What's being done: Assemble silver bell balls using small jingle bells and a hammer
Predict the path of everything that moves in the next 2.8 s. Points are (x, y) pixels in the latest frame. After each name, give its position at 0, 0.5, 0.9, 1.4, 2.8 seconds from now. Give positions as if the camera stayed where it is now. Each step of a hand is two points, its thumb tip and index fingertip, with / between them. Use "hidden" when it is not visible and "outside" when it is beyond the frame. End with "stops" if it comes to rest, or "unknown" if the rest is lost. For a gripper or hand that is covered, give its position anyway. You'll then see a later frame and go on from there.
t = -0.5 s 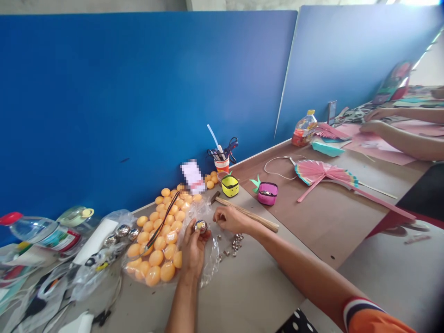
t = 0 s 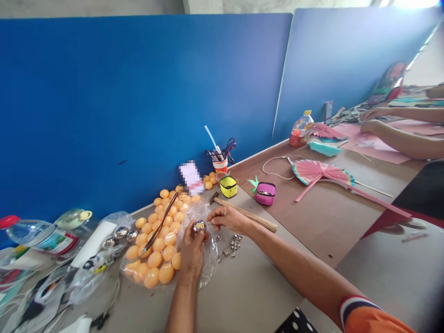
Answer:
right hand: (210, 223)/(207, 222) (208, 227)/(205, 229) (209, 229)/(206, 230) (210, 229)/(208, 229) (222, 235)/(218, 239)

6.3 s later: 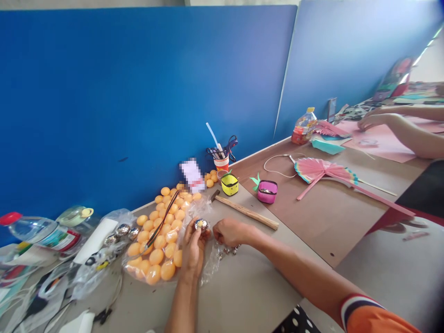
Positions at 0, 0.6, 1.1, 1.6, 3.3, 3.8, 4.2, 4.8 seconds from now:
small silver jingle bell: hidden (216, 234) (212, 219) (210, 222) (211, 225) (211, 225) hidden hidden
right hand: (224, 242)/(218, 243) (225, 237)/(219, 241) (210, 221)/(214, 220) (210, 224)/(211, 222) (213, 226)/(213, 223) (213, 228)/(213, 224) (217, 224)/(216, 223) (229, 250)/(223, 250)

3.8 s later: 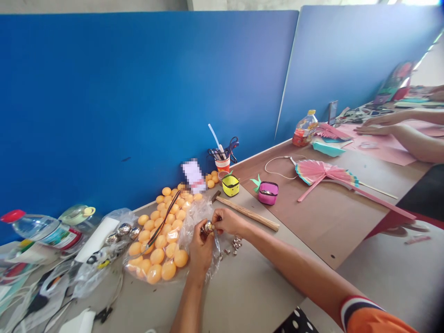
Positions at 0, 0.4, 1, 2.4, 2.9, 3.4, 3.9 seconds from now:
silver bell ball: (208, 228) (201, 225) (199, 226) (202, 225) stops
left hand: (212, 231)/(207, 221) (204, 226)/(199, 218) (202, 226)/(195, 217) (205, 226)/(199, 217) unknown
right hand: (214, 229)/(214, 224) (218, 224)/(217, 223) (229, 251)/(223, 250) (215, 230)/(215, 228) (213, 227)/(213, 223) (211, 226)/(211, 224) (210, 228)/(211, 227)

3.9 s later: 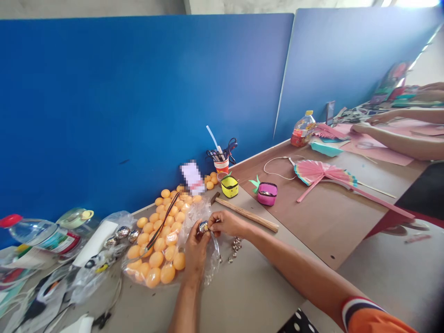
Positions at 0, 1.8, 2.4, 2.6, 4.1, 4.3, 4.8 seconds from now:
small silver jingle bell: hidden hidden hidden (212, 252) (208, 226) stops
right hand: (210, 230)/(210, 228) (218, 233)/(217, 230) (226, 260)/(223, 263) (227, 255)/(222, 261) (212, 228)/(210, 228) (213, 229)/(210, 229) (215, 229)/(214, 227)

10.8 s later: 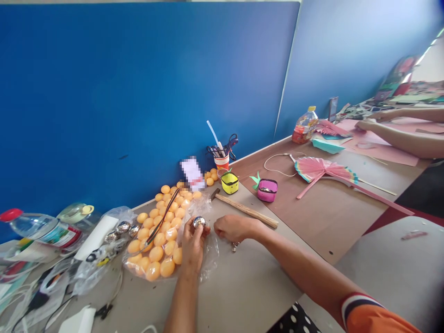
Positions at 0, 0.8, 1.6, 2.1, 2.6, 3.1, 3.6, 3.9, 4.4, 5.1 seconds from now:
silver bell ball: (198, 223) (199, 223) (202, 223) (203, 224) (205, 224) (201, 222) (194, 222) (190, 223) (188, 225) (193, 227)
wooden-handled hammer: (243, 208) (243, 208) (243, 208) (243, 208) (243, 208) (243, 208) (243, 207) (234, 197) (216, 216) (220, 221)
left hand: (202, 222)/(197, 217) (202, 223)/(197, 217) (205, 225)/(200, 214) (207, 226)/(201, 215) (208, 227)/(202, 215) (203, 223)/(198, 216) (190, 221)/(196, 222) (184, 220)/(192, 225) (182, 221)/(190, 224) (187, 223)/(188, 223)
right hand: (223, 234)/(220, 239) (220, 232)/(217, 235) (210, 223)/(209, 222) (210, 225)/(210, 223) (209, 225)/(211, 223) (228, 203)/(227, 202) (234, 203)/(234, 204) (227, 195)/(227, 200) (214, 214)/(219, 221) (219, 214)/(221, 221)

